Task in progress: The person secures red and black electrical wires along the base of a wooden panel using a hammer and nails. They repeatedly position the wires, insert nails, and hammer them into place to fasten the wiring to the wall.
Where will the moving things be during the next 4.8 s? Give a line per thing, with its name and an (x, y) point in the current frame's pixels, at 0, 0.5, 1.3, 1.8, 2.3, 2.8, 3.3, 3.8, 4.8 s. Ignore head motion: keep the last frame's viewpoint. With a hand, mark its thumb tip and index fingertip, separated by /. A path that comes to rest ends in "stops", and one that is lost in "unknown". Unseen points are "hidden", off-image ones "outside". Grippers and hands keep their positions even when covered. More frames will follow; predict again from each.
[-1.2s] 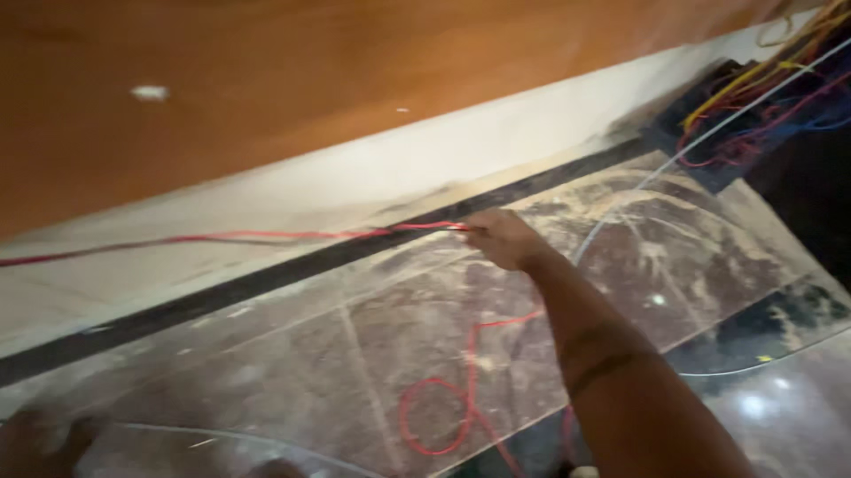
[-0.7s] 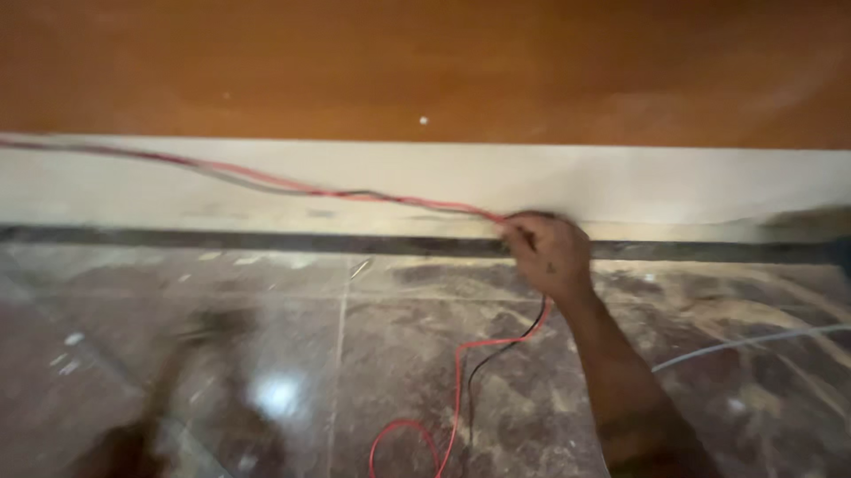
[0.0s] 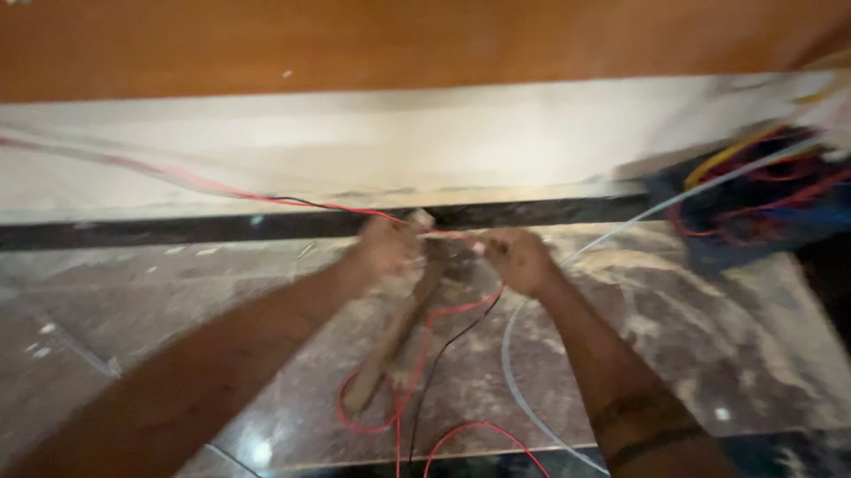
red and black electrical wires: (452, 236) (463, 163) (464, 163) (465, 149) (496, 120) (520, 113) (511, 108) (482, 126) (481, 137)
small white nail cable clip: hidden hidden hidden (453, 224) (471, 118) (482, 118) (453, 116) (425, 113) (425, 108)
left hand: (419, 245)/(413, 237) (423, 133)/(432, 145) (408, 114)/(424, 103) (429, 112)/(445, 100) (463, 112)/(459, 103) (468, 105)/(466, 100) (382, 91)/(389, 93) (386, 89)/(389, 92) (401, 104)/(404, 101)
right hand: (481, 244)/(484, 245) (501, 184)/(495, 177) (545, 248)/(544, 242) (463, 222)/(454, 214) (469, 123)/(470, 119) (492, 109)/(494, 105) (489, 97)/(495, 94) (439, 113)/(439, 108) (426, 109)/(427, 111)

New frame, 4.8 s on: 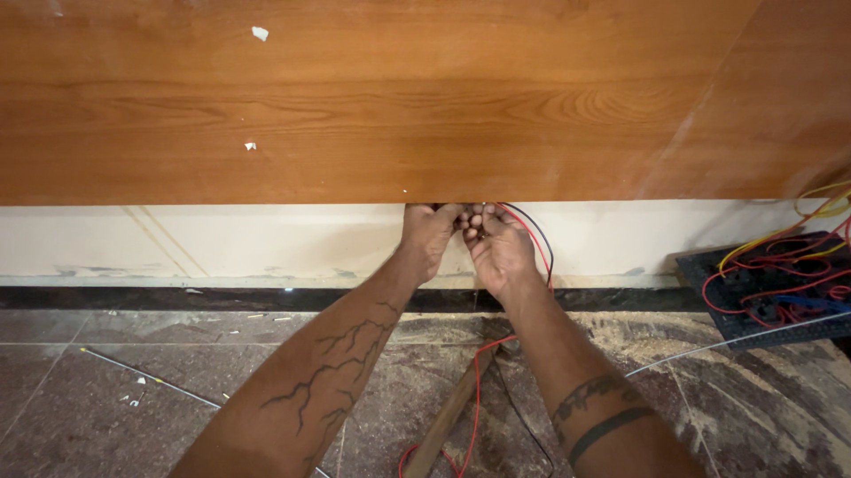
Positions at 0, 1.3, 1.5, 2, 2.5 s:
right hand: (484, 206)/(485, 208) (482, 208)/(487, 201) (476, 209)/(482, 203) (471, 206)/(479, 200) (472, 274)/(467, 281)

